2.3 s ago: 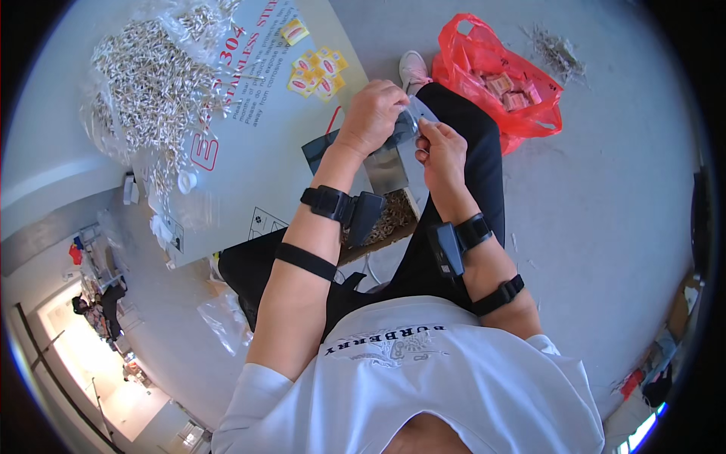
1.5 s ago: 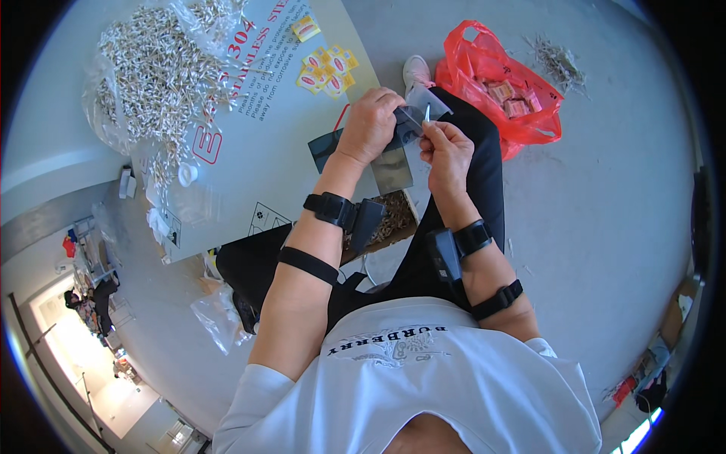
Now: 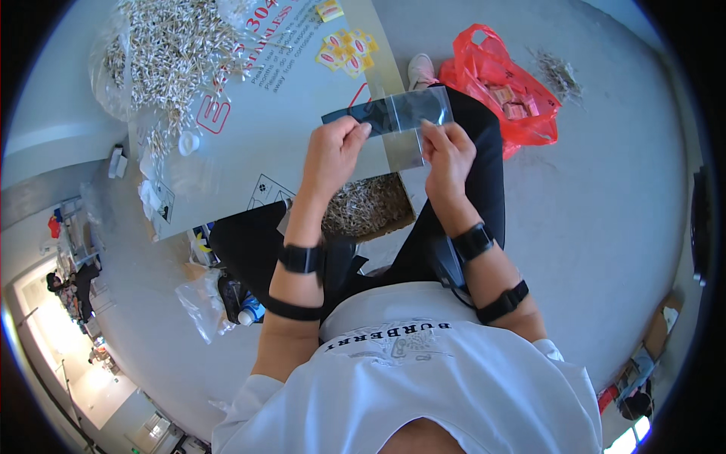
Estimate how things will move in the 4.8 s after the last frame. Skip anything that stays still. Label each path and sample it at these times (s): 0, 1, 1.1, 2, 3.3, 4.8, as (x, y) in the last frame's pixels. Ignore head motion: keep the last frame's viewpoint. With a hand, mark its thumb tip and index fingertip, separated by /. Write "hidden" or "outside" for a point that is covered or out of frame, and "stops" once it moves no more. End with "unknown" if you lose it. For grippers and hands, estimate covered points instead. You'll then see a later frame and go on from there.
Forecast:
left hand: (366, 137)/(356, 139) (430, 238)/(417, 211) (429, 236)/(416, 209) (446, 235)/(439, 212) (236, 129)/(240, 129) (303, 134)/(299, 135)
right hand: (424, 122)/(429, 136) (371, 113)/(371, 104) (370, 117)/(367, 108) (380, 99)/(390, 101) (302, 266)/(290, 246) (288, 252)/(281, 228)

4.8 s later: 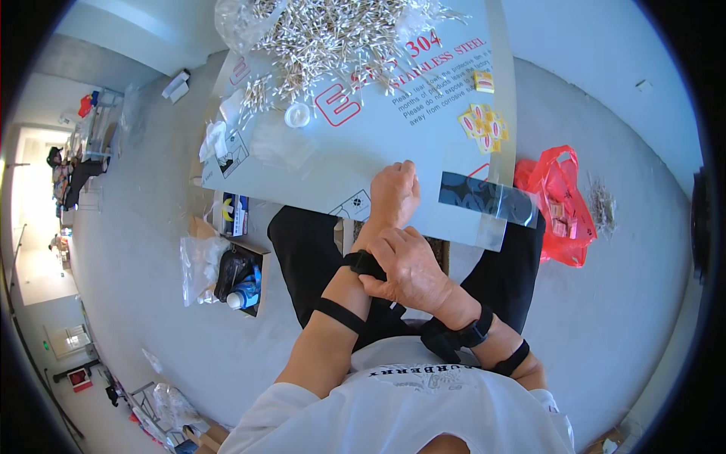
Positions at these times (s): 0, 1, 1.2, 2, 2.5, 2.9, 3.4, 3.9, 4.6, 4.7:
bunch of cotton swabs: hidden (385, 74) (372, 78) (394, 98) (395, 132) (387, 133) (389, 122) stops
left hand: (411, 174)/(409, 174) (379, 50)/(348, 38) (357, 47)/(347, 39) (390, 104)/(377, 82) (395, 156)/(386, 132) (377, 158)/(372, 137) (396, 154)/(394, 131) (411, 181)/(403, 160) (412, 173)/(402, 156) (410, 161)/(400, 146)
right hand: (367, 276)/(375, 252) (383, 91)/(393, 60) (390, 93)/(387, 71) (409, 141)/(411, 114) (428, 179)/(424, 162) (445, 181)/(440, 162) (432, 175)/(429, 157) (471, 152)/(465, 137) (434, 192)/(440, 177) (433, 191)/(440, 176)

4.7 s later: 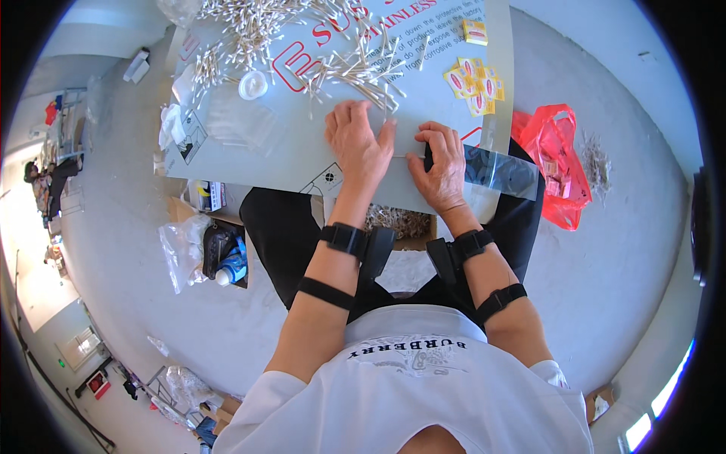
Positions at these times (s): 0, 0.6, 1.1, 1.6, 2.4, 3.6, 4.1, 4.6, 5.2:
bunch of cotton swabs: (363, 77) (372, 71) (363, 68) (363, 68) (363, 68) (363, 68) (363, 68) (363, 68) (411, 133)
left hand: (385, 123)/(372, 107) (360, 83)/(363, 67) (383, 112)/(380, 109) (367, 115)/(356, 99) (334, 77)/(333, 81) (379, 121)/(368, 118) (372, 87)/(378, 72) (375, 90)/(382, 77) (396, 119)/(395, 112)

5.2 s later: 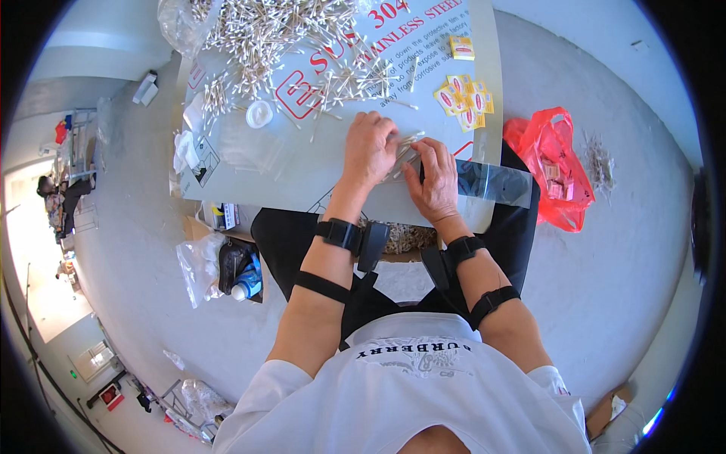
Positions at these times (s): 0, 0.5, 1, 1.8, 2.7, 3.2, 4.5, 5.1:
left hand: (393, 138)/(392, 132) (381, 84)/(374, 85) (359, 84)/(354, 85) (391, 128)/(387, 125) (382, 132)/(379, 129) (382, 137)/(379, 137) (425, 86)/(414, 83) (393, 135)/(391, 130)

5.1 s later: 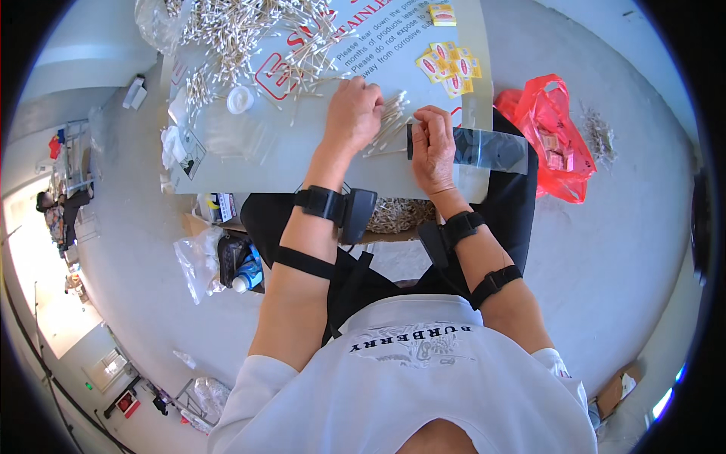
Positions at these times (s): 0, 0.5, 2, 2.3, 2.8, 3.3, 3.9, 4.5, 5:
bunch of cotton swabs: (390, 125) (396, 137) (419, 136) (413, 137) (441, 138) stops
left hand: (380, 107)/(377, 102) (372, 135)/(348, 111) (428, 157)/(407, 111) (391, 124)/(370, 92) (420, 114)/(406, 81) (381, 233)/(400, 202) (417, 119)/(400, 93) (448, 161)/(437, 114) (444, 161)/(439, 115)
right hand: (415, 126)/(417, 116) (431, 115)/(430, 98) (449, 122)/(442, 105) (450, 119)/(446, 103) (471, 117)/(466, 101) (466, 114)/(463, 101) (469, 115)/(462, 100) (457, 152)/(457, 116) (465, 152)/(467, 126)

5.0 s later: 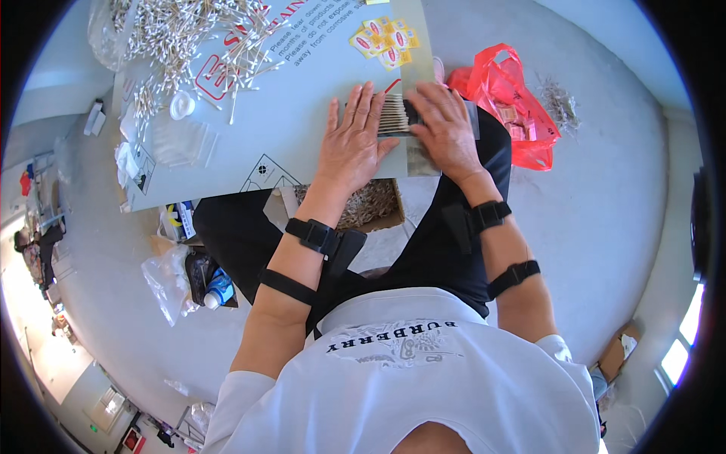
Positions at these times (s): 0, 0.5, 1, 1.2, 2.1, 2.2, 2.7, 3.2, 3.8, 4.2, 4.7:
small clear plastic bag: (467, 116) (462, 118) (443, 115) (445, 115) (443, 117) (443, 116) (444, 117) stops
bunch of cotton swabs: (388, 113) (391, 112) hidden hidden hidden hidden (408, 118) (411, 118) (410, 118) (409, 122) (395, 111)
right hand: (413, 127)/(411, 98) (421, 123)/(426, 120) (428, 117)/(433, 119) (427, 117)/(433, 118) (422, 118)/(426, 119) (421, 118)/(426, 119) (421, 117)/(426, 119) (422, 120)/(428, 124) (422, 120)/(427, 124) (422, 120)/(428, 123) (430, 117)/(430, 119)

